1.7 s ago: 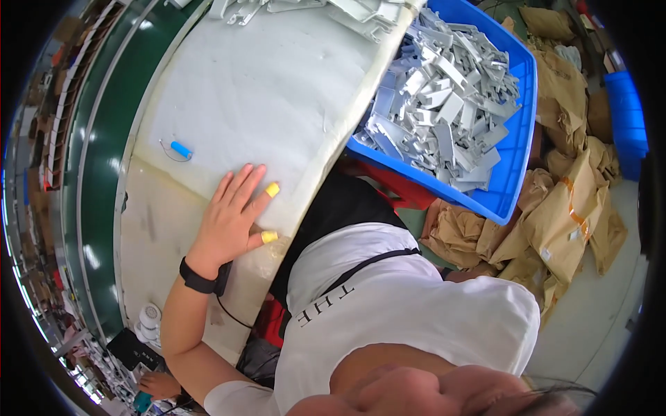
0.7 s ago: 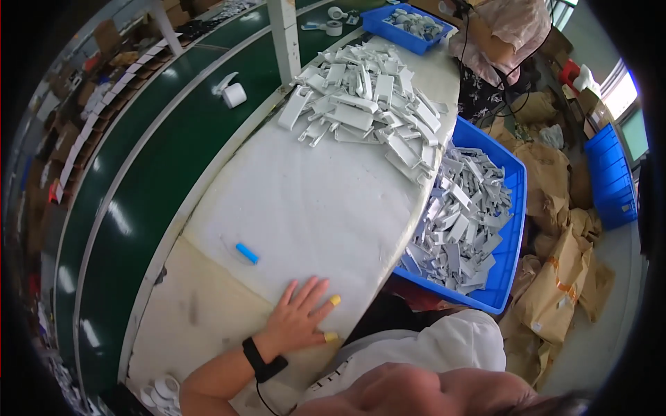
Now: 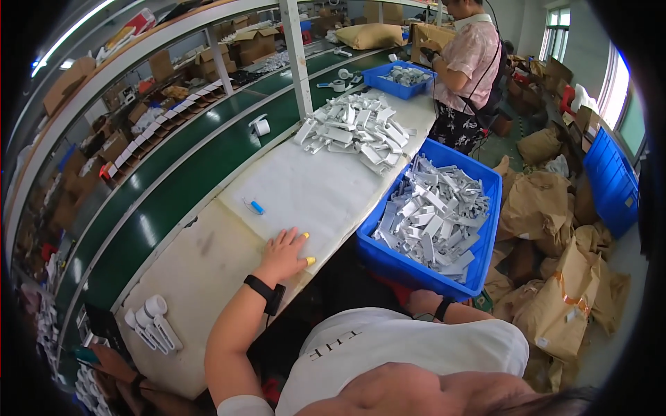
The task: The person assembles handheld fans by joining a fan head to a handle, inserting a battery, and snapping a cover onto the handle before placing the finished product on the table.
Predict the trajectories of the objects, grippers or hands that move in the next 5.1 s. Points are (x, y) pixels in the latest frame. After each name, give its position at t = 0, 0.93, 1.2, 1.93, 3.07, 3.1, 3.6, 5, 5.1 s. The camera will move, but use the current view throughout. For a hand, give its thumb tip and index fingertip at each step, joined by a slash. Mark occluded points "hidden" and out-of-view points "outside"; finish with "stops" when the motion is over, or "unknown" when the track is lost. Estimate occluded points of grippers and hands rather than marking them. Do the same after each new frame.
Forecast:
white handheld fan: (259, 126) (259, 126) (261, 131) (270, 184) (278, 204) (277, 204) (281, 204) (287, 193) (288, 194)
left hand: (308, 260)/(304, 234) (271, 204)/(277, 200) (278, 211)/(284, 206) (223, 194)/(201, 188) (251, 205)/(256, 201) (251, 205)/(256, 201) (259, 208)/(261, 204) (261, 206)/(260, 203) (266, 209)/(262, 204)
right hand: (407, 309)/(410, 308) (263, 163)/(264, 158) (248, 139)/(257, 123) (259, 173)/(244, 160) (280, 201)/(268, 170) (279, 201)/(268, 169) (282, 196)/(269, 164) (280, 191)/(261, 160) (279, 190)/(260, 160)

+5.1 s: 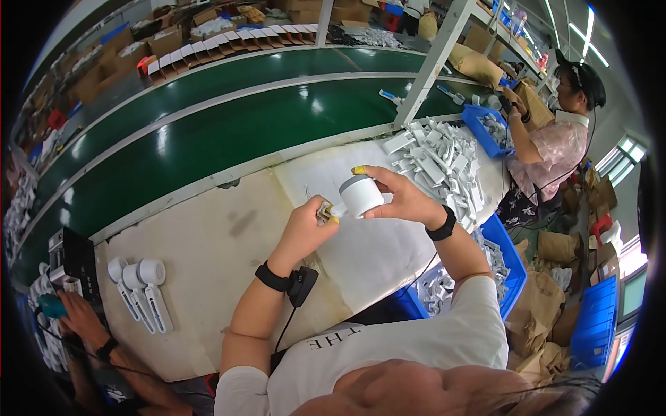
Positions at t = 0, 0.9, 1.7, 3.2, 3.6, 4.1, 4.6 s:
white handheld fan: (351, 201) (343, 207) (285, 189) (304, 202) (295, 207) (300, 206) (305, 209)
white plastic handle cover: hidden hidden hidden (362, 212) (342, 224) stops
left hand: (334, 222)/(330, 212) (339, 216)/(342, 218) (286, 199)/(293, 188) (305, 214)/(310, 200) (309, 215)/(312, 200) (311, 217)/(315, 202) (314, 221)/(316, 204)
right hand: (368, 218)/(359, 168) (373, 201)/(366, 183) (381, 206)/(381, 198) (352, 230)/(359, 198) (343, 239)/(346, 206) stops

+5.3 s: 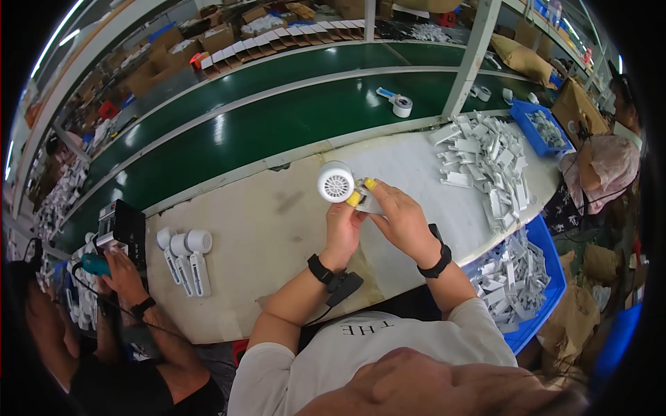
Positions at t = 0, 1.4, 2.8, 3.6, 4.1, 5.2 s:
white handheld fan: (340, 187) (326, 183) (311, 167) (217, 245) stops
white handheld fan: (399, 103) (399, 103) (399, 103) (399, 103) (399, 103) (373, 135)
white plastic handle cover: (369, 202) (358, 194) (327, 201) (215, 270) stops
left hand: (351, 194)/(357, 183) (341, 192)/(343, 176) (323, 176)/(325, 169) (263, 235)/(253, 214) (401, 255)/(406, 244) (369, 159)/(351, 125)
right hand: (378, 214)/(374, 185) (362, 208)/(362, 176) (345, 203)/(342, 201) (339, 206)/(338, 200) (346, 191)/(338, 195) (380, 171)/(390, 148)

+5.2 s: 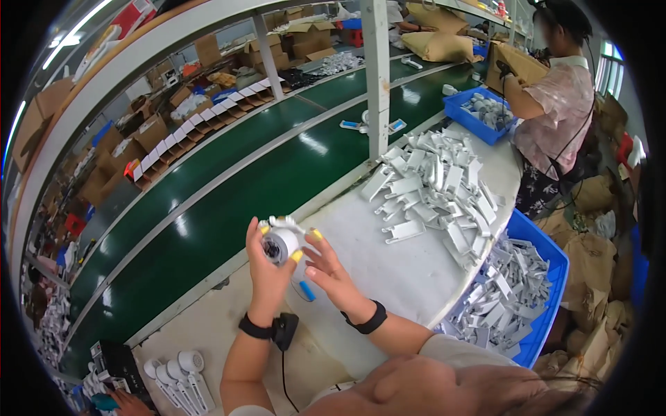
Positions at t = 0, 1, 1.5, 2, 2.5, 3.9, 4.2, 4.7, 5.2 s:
white handheld fan: (280, 240) (293, 300) (285, 296) (294, 281) (296, 289) (305, 301) (305, 293) (306, 294) (303, 289)
left hand: (295, 254)/(264, 226) (267, 297)/(277, 285) (252, 293)/(269, 285) (287, 297)/(297, 289) (300, 305)/(301, 297) (314, 309)/(316, 307) (311, 298)/(323, 299) (312, 300)/(324, 300) (309, 305)/(313, 297)
right hand: (307, 269)/(313, 235) (310, 279)/(289, 279) (317, 284)/(292, 277) (320, 268)/(313, 247) (320, 292)/(311, 243) (316, 294)/(303, 266) (314, 267)/(308, 256) (315, 266)/(308, 254) (322, 270)/(312, 246)

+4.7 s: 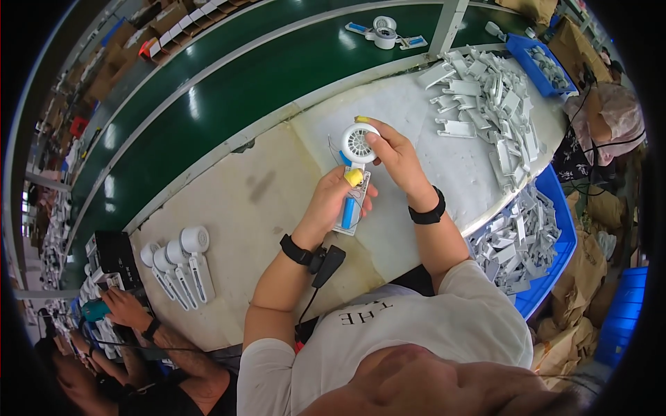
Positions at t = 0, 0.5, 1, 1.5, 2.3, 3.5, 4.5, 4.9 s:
white handheld fan: (358, 160) (358, 152) (352, 154) (353, 172) (348, 163) (353, 172) (321, 161) (312, 154)
left hand: (356, 173)/(367, 176) (350, 178)/(355, 170) (347, 178)/(349, 169) (347, 198)/(355, 183) (351, 193)/(345, 184) (356, 180)/(366, 180) (332, 170)/(333, 154) (321, 157)/(328, 146)
right hand: (370, 134)/(359, 122) (380, 138)/(370, 111) (372, 149)/(362, 118) (367, 162)/(355, 136) (361, 150)/(349, 129) (361, 156)/(353, 128) (346, 164)/(343, 150) (382, 152)/(377, 133)

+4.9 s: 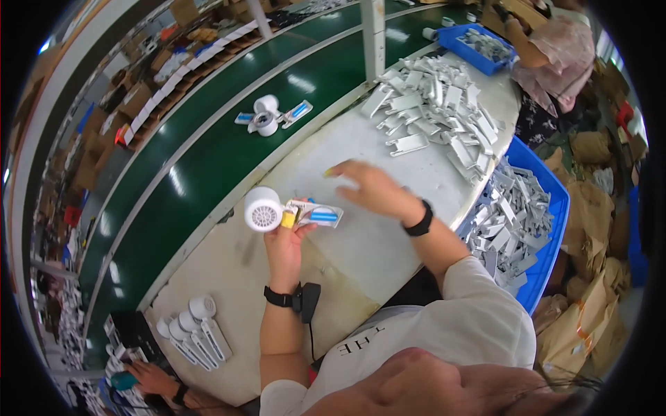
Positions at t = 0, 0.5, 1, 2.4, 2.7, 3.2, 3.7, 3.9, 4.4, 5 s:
white handheld fan: (281, 211) (274, 210) (257, 211) (240, 226) (235, 220) (241, 211) (247, 227) (217, 276) (221, 279) hidden
white plastic handle cover: (408, 146) (396, 138) (293, 208) (288, 221) (276, 224) (279, 225) hidden hidden hidden hidden
white handheld fan: (262, 124) (262, 124) (262, 124) (262, 124) (262, 124) (262, 124) (262, 124) (262, 124) (210, 174) (202, 162)
left hand: (288, 212)/(293, 200) (287, 206)/(296, 190) (271, 211)/(272, 198) (262, 224)/(257, 203) (253, 221)/(250, 207) (254, 215)/(264, 203) (257, 245)/(247, 240) (231, 292)/(219, 286) (227, 188)/(212, 176) (217, 172)/(209, 171)
right hand: (342, 191)/(333, 176) (400, 153)/(394, 128) (299, 218)/(289, 184) (307, 217)/(305, 215) (294, 238)/(308, 231) (299, 249)/(313, 236) (297, 233)/(305, 229) (293, 236)/(302, 232) (296, 244)/(303, 240) (284, 264)/(292, 257)

